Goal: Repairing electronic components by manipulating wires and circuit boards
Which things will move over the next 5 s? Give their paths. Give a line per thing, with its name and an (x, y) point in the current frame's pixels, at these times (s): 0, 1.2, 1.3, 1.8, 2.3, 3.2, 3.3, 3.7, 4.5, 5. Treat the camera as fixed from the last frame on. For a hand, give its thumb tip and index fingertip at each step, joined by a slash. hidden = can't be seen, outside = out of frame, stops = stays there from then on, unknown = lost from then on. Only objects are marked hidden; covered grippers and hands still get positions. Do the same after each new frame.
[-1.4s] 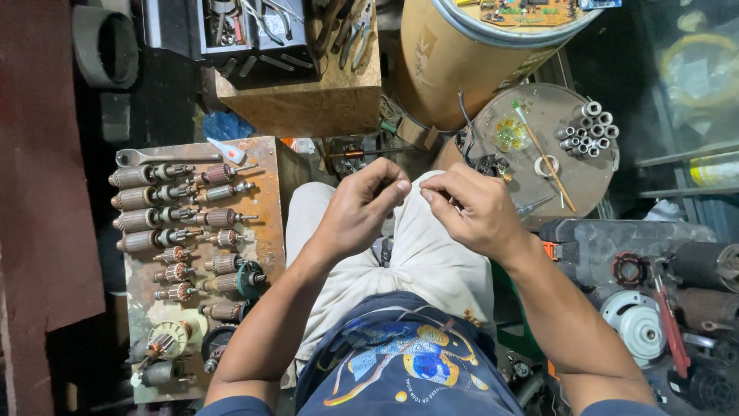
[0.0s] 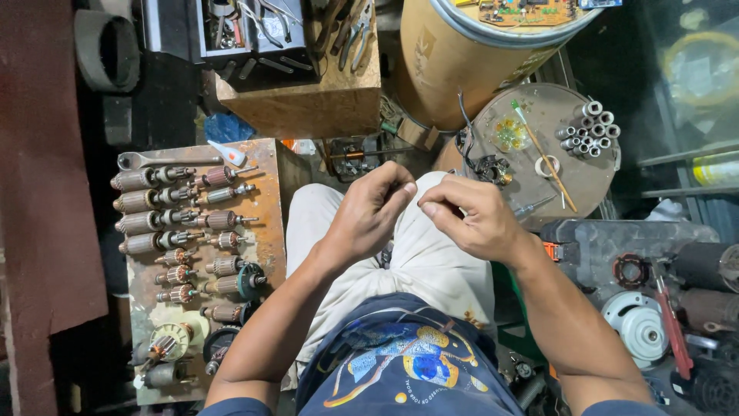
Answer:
thin copper wire: (417, 196) (430, 182) (433, 180) (440, 175) (439, 185) (436, 179) (440, 178) (440, 177) (447, 181) (458, 174)
left hand: (411, 189)/(413, 191) (430, 184)/(430, 174) (431, 182)/(430, 179) (433, 182)/(433, 183) (435, 179)/(433, 181) (426, 183)/(421, 175) (431, 192)/(429, 158) (435, 188)/(437, 174) (441, 185)/(443, 184) (448, 178)/(450, 177)
right hand: (430, 201)/(423, 207) (442, 181)/(439, 182) (444, 181)/(440, 180) (450, 176)/(445, 175) (448, 188)/(445, 193) (453, 179)/(452, 182) (450, 180)/(450, 183) (448, 180)/(449, 183) (454, 187)/(452, 187) (472, 180)/(468, 177)

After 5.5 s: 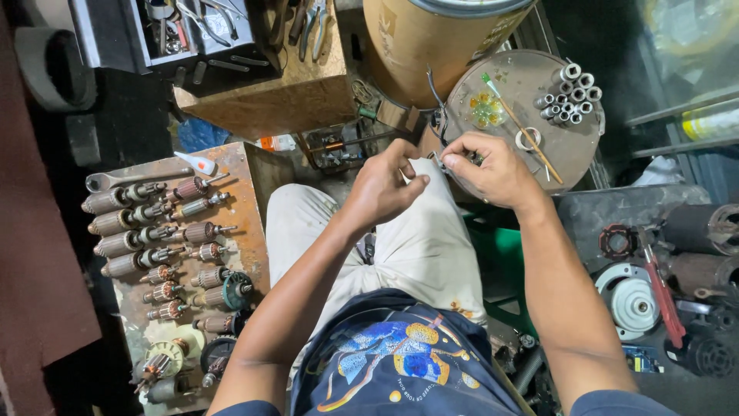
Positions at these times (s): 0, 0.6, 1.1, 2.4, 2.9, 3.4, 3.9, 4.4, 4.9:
thin copper wire: (434, 159) (432, 156) (435, 155) (433, 158) (431, 154) (429, 146) (415, 135) (372, 134) (384, 147)
left hand: (423, 180)/(419, 161) (425, 163)/(425, 161) (426, 160)/(426, 161) (426, 159)/(428, 159) (419, 156)/(422, 153) (403, 151)/(405, 149) (358, 142)/(358, 142) (349, 142)/(349, 142) (373, 156)/(371, 150)
right hand: (447, 164)/(446, 163) (461, 150)/(452, 135) (444, 161)/(449, 144) (436, 161)/(442, 147) (442, 152)/(441, 150) (456, 147)/(455, 144) (473, 134)/(471, 133) (453, 154)/(454, 104) (391, 151)/(391, 146)

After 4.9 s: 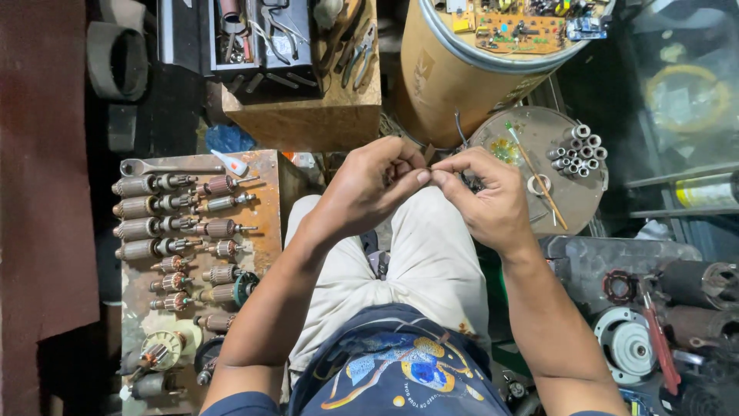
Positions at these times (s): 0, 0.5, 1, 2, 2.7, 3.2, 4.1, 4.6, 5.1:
thin copper wire: (431, 171) (441, 161) (457, 152) (445, 156) (443, 157) (445, 153) (438, 147) (419, 150) (399, 154)
left hand: (421, 177)/(420, 172) (430, 170)/(433, 162) (452, 159)/(451, 147) (438, 161)/(442, 146) (437, 163)/(440, 154) (437, 151)/(441, 146) (437, 129)/(437, 129) (384, 116)/(386, 114) (339, 126)/(344, 125)
right hand: (435, 175)/(436, 171) (451, 165)/(451, 159) (459, 158)/(461, 152) (449, 157)/(451, 153) (445, 163)/(445, 158) (440, 158)/(442, 155) (441, 175)/(440, 167) (458, 181)/(454, 174) (454, 179)/(451, 174)

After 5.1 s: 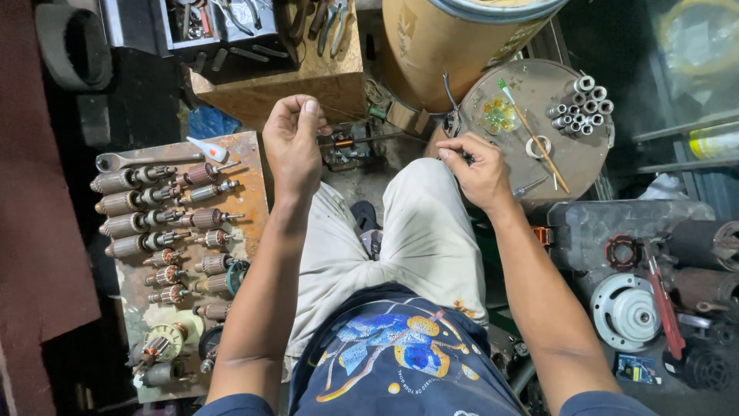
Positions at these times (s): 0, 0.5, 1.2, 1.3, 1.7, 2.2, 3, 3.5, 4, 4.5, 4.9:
thin copper wire: (379, 129) (378, 129) (392, 137) (400, 138) (461, 145) (448, 125) (448, 140) (455, 150) (461, 155) (466, 144) (470, 149)
left hand: (310, 103)/(315, 102) (307, 104)/(312, 103) (328, 94)/(333, 94) (353, 95)/(356, 94) (445, 138)/(451, 129) (417, 126)/(433, 98) (435, 144)/(428, 112) (447, 152)/(451, 146) (451, 148)/(453, 150) (454, 150)/(456, 153) (459, 154)/(460, 157)
right hand: (441, 152)/(437, 147) (441, 153)/(436, 150) (433, 163)/(427, 160) (435, 164)/(430, 161) (472, 160)/(480, 122) (443, 157)/(458, 111) (460, 154)/(456, 132) (463, 148)/(461, 144) (471, 156)/(472, 153) (478, 139)/(485, 130) (479, 148)/(489, 140)

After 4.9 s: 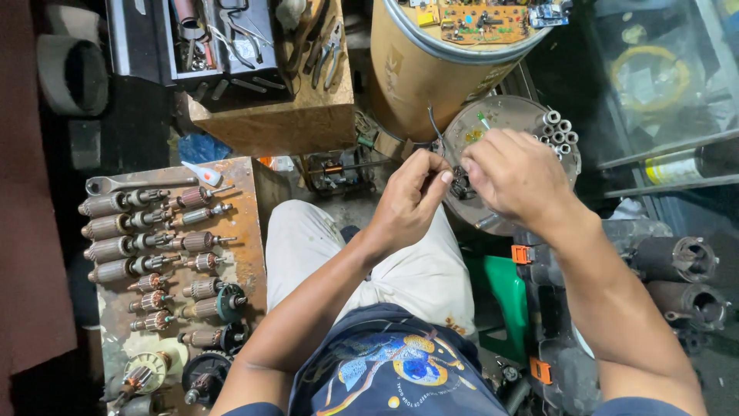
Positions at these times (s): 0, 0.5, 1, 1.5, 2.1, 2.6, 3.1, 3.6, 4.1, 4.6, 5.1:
thin copper wire: (456, 170) (448, 182) (453, 171) (460, 170) (457, 165) (454, 171) (464, 161) (465, 160) (474, 161) (467, 163) (467, 171)
left hand: (446, 174)/(448, 177) (442, 173)/(445, 176) (443, 174)/(447, 176) (442, 175)/(445, 176) (442, 173)/(446, 174) (447, 169)/(450, 173) (452, 167)/(454, 169) (457, 165)/(459, 167) stops
right hand: (464, 169)/(472, 162) (455, 189)/(468, 189) (460, 181)/(459, 168) (474, 167)/(473, 159) (466, 163)/(468, 154) (463, 172)/(467, 169) (485, 174)/(476, 147) (476, 163)/(484, 155) (497, 176)/(495, 151) (475, 160)/(482, 158) (475, 175)/(474, 174)

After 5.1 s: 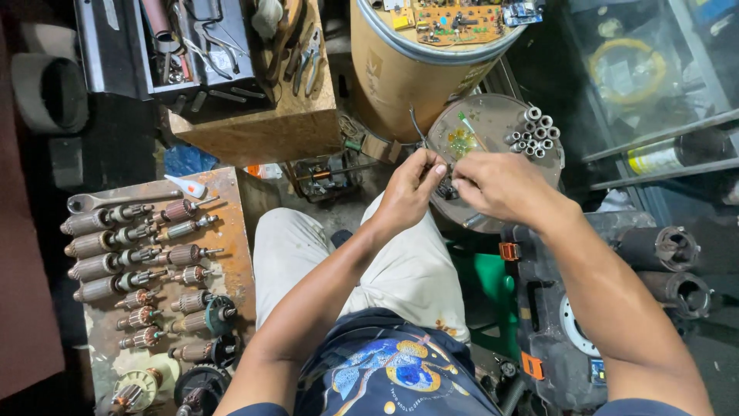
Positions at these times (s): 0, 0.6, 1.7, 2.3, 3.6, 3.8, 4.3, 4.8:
thin copper wire: (450, 173) (464, 158) (439, 173) (452, 166) (479, 160) (475, 160) stops
left hand: (442, 169)/(444, 171) (440, 172)/(441, 174) (414, 195)/(413, 175) (447, 182)/(442, 152) (468, 171)/(473, 158) (464, 165)/(470, 163) (459, 168)/(461, 167) (462, 167)/(462, 168)
right hand: (458, 177)/(458, 176) (491, 157)/(494, 143) (463, 162)/(471, 162) (464, 167)/(470, 165) (488, 160)/(493, 164) stops

